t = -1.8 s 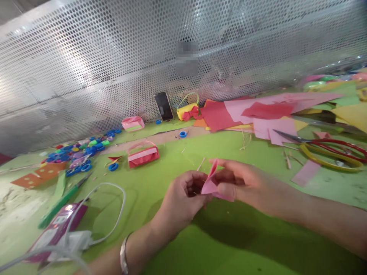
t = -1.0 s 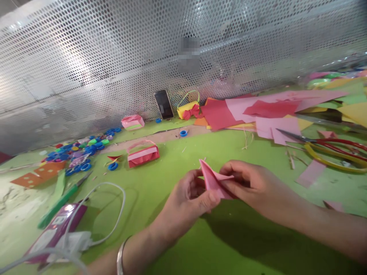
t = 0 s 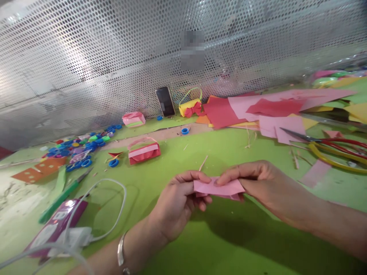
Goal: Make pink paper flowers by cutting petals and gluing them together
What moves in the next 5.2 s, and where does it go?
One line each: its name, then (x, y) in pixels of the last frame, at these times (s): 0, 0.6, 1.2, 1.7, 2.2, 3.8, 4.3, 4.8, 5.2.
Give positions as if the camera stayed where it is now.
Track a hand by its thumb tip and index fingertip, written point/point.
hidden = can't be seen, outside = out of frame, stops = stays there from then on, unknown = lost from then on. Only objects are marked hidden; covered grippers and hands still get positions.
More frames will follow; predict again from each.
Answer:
small folded pink paper: (218, 188) (217, 187) (215, 184) (218, 196) (220, 197) (209, 192) (201, 186) (195, 181) (206, 190)
scissors with red and yellow handles: (321, 145) (321, 145) (321, 145) (321, 145) (321, 145) (321, 145) (318, 146) (364, 112) (246, 175)
left hand: (205, 188)/(209, 183) (220, 189)/(211, 175) (215, 183)/(214, 184) (218, 188)/(221, 196) (217, 187)/(225, 195) (220, 203)/(215, 184) (209, 188)/(205, 175) (206, 181)/(198, 173) (223, 193)/(215, 185)
right hand: (230, 187)/(218, 190) (232, 183)/(214, 185) (218, 180)/(225, 192) (217, 190)/(226, 203) (221, 189)/(226, 203) unknown

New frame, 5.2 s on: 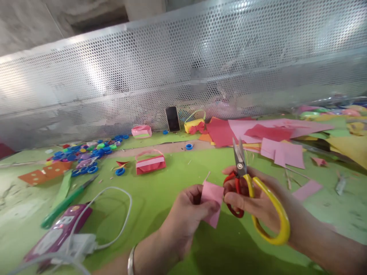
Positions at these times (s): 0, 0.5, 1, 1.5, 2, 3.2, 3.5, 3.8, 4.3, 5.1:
small folded pink paper: (213, 202) (220, 217) (206, 199) (214, 205) (216, 206) (216, 211) (215, 211) (215, 212) (216, 215) (218, 222)
scissors with red and yellow handles: (248, 189) (255, 198) (247, 203) (238, 214) (240, 215) (249, 210) (251, 210) (252, 210) (254, 207) (254, 213)
left hand: (229, 204)/(221, 198) (235, 201)/(228, 206) (208, 182)/(205, 186) (221, 191)/(216, 204) (221, 193)/(217, 208) (224, 194)/(220, 201) (227, 195)/(221, 202) (227, 195)/(221, 202) (230, 202)/(221, 204) (238, 212)/(227, 207)
right hand: (223, 194)/(224, 179) (224, 198)/(223, 187) (230, 212)/(227, 190) (219, 218)/(218, 208) (219, 215)/(219, 212) (229, 219)/(234, 208) (235, 224)/(237, 206) (237, 228)/(241, 207) (241, 225)/(238, 200) (240, 232)/(237, 202)

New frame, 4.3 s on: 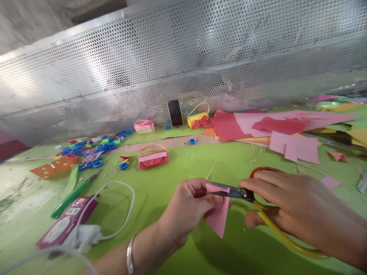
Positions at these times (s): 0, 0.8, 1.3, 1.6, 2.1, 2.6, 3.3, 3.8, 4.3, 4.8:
small folded pink paper: (218, 211) (220, 218) (221, 219) (221, 220) (232, 235) (228, 208) (228, 211) (230, 220) (221, 198) (220, 189)
scissors with red and yellow handles: (259, 203) (260, 209) (261, 209) (266, 207) (262, 197) (261, 194) (266, 194) (269, 196) (265, 193) (270, 192)
left hand: (234, 198)/(224, 200) (242, 208)/(230, 203) (243, 210)/(230, 204) (240, 209)/(231, 213) (243, 230)/(232, 209) (237, 209)/(243, 213) (238, 217)/(232, 212) (249, 214)/(239, 220) (230, 203)/(222, 203) (245, 207)/(234, 194)
right hand: (245, 221)/(242, 195) (243, 229)/(241, 198) (244, 226)/(245, 200) (244, 210)/(258, 209) (228, 204)/(230, 195) (236, 194)/(231, 193) (234, 194)/(231, 181) (234, 196)/(235, 186) (235, 195)/(232, 186) (230, 191)/(234, 182)

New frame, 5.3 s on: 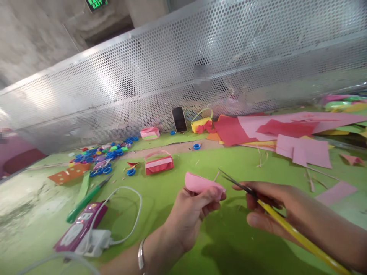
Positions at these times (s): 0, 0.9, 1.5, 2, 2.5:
small folded pink paper: (204, 186) (207, 187) (206, 188) (209, 189) (207, 192)
scissors with red and yellow handles: (265, 205) (261, 214) (259, 214) (265, 217) (262, 219)
left hand: (221, 187)/(218, 188) (227, 195)/(223, 192) (227, 194)/(224, 194) (228, 195)/(225, 197) (228, 194)/(225, 198)
right hand: (245, 216)/(240, 206) (244, 224)/(238, 213) (241, 224)/(240, 218) (245, 227)/(247, 224) (248, 228)/(244, 222)

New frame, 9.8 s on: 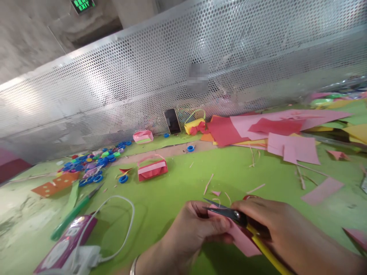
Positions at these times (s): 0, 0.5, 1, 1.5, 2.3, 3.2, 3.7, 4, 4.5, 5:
small folded pink paper: (236, 233) (238, 236) (239, 238) (239, 243) (241, 246) (237, 236) (237, 235) (238, 236) (238, 237) (230, 224)
scissors with red and yellow handles: (251, 228) (253, 231) (251, 231) (249, 228) (250, 231) (252, 226) (252, 228) (252, 229) (252, 231) (264, 213)
left hand: (236, 224)/(234, 223) (237, 225)/(235, 226) (240, 229)/(232, 228) (240, 230)/(233, 227) (245, 234)/(237, 231) (240, 227)/(231, 226) (237, 224)/(232, 223) (235, 223)/(230, 223) (236, 224)/(233, 226) (232, 213)/(226, 218)
right hand: (246, 226)/(245, 235) (245, 231)/(246, 241) (250, 230)/(238, 231) (256, 232)/(243, 236) (252, 233)/(236, 233) (253, 231)/(239, 231) unknown

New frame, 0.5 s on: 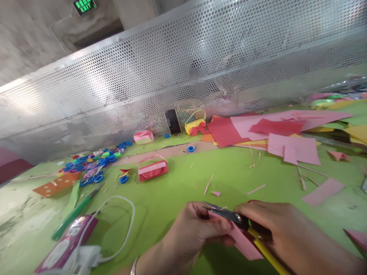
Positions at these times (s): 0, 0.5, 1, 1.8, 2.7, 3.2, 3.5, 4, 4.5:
small folded pink paper: (238, 236) (239, 238) (239, 243) (241, 245) (237, 236) (237, 235) (238, 235) (238, 237) (230, 223)
scissors with red and yellow handles: (253, 231) (251, 231) (249, 228) (250, 231) (252, 226) (252, 228) (252, 229) (252, 231) (264, 213)
left hand: (237, 225)/(235, 226) (240, 229)/(232, 228) (240, 230)/(233, 227) (245, 234)/(237, 231) (239, 226)/(231, 226) (236, 223)/(232, 223) (235, 222)/(230, 223) (236, 223)/(233, 225) (232, 213)/(226, 217)
right hand: (245, 231)/(246, 241) (250, 230)/(238, 231) (256, 232)/(243, 236) (252, 233)/(236, 233) (253, 231)/(239, 231) unknown

